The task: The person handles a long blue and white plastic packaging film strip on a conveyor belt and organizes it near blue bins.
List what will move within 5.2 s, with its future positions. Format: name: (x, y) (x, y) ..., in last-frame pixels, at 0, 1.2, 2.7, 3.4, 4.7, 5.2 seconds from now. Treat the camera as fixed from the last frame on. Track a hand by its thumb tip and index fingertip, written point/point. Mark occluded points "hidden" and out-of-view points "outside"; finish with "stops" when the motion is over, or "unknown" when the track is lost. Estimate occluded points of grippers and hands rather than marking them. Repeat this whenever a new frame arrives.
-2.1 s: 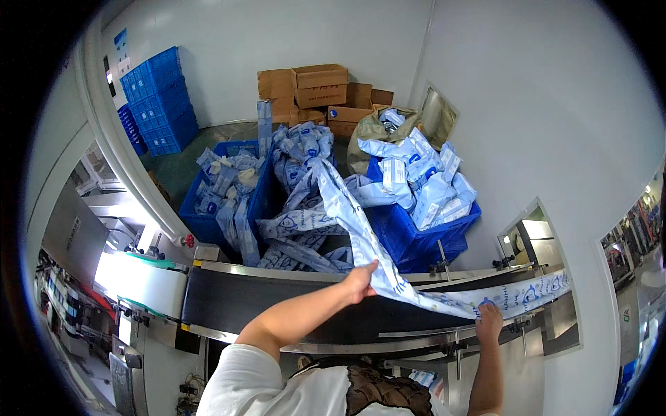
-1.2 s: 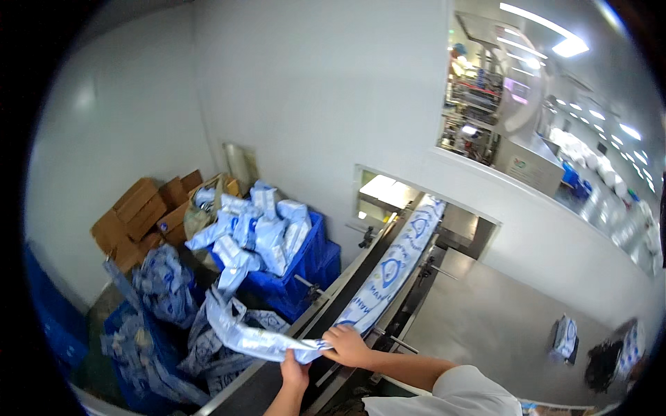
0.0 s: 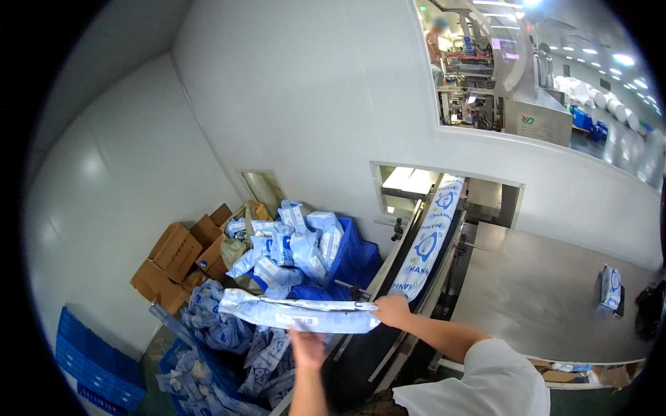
long blue and white packaging film strip: (349, 317) (359, 352) (325, 342) (294, 318) (324, 369) (312, 323)
left hand: (286, 327)/(303, 315) (289, 378)/(297, 370) (275, 344)/(292, 352) (231, 313)/(248, 303) (261, 383)/(272, 376) (262, 334)/(277, 319)
right hand: (371, 313)/(379, 309) (401, 322)/(396, 314) (409, 315)/(410, 309) (348, 332)/(362, 330) (408, 298)/(398, 291) (365, 306)/(373, 304)

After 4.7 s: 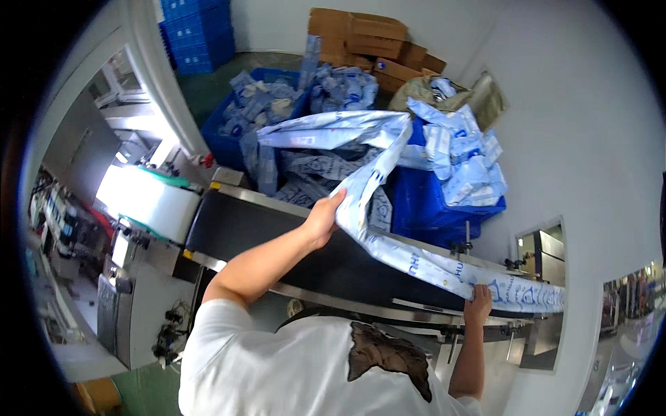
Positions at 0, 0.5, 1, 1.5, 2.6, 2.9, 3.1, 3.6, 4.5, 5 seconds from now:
long blue and white packaging film strip: (383, 248) (436, 222) (440, 216) (394, 253) (406, 261) (382, 267) (396, 272) (429, 260) (410, 251) (430, 273)
left hand: (343, 191)/(355, 198) (410, 175)/(425, 182) (433, 254)/(439, 241) (379, 235)/(391, 243) (402, 246)/(406, 249) (369, 239)/(372, 242) (353, 227)/(358, 229) (342, 175)/(358, 179) (413, 241)/(417, 248) (386, 219)/(387, 234)
right hand: (469, 300)/(475, 289) (466, 269)/(465, 273) (449, 257)/(447, 257) (443, 310)/(453, 292) (422, 270)/(418, 276) (395, 294)/(409, 278) (460, 304)/(468, 292) (456, 283)/(458, 286) (408, 284)/(423, 274) (456, 301)/(464, 292)

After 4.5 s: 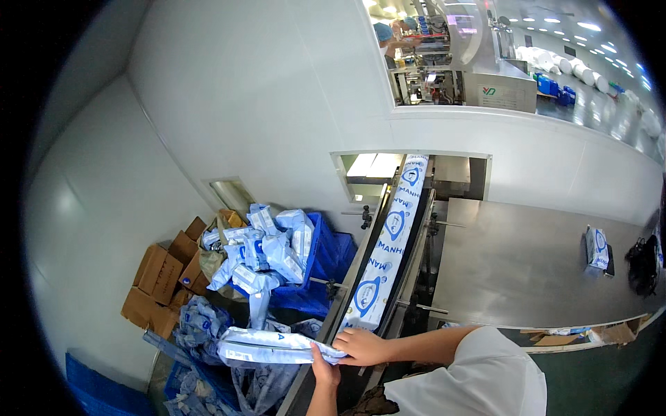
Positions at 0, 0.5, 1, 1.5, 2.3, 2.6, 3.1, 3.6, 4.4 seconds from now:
long blue and white packaging film strip: (317, 352) (347, 329) (318, 311) (307, 343) (306, 322) (295, 307) (303, 345) (279, 354) (271, 312)
left hand: (311, 345)/(322, 337) (289, 363)/(306, 361) (266, 339)/(278, 324) (313, 348)/(328, 345) (259, 330)/(273, 325) (320, 323)/(331, 310) (334, 351)/(340, 340) (285, 372)/(296, 359) (333, 315)/(337, 304)
right hand: (344, 362)/(337, 347) (384, 301)/(374, 293) (344, 313)/(354, 313) (331, 356)/(333, 346) (376, 303)/(375, 295) (341, 302)/(346, 304) (366, 353)/(352, 338) (392, 270)/(381, 261) (362, 306)/(357, 295)

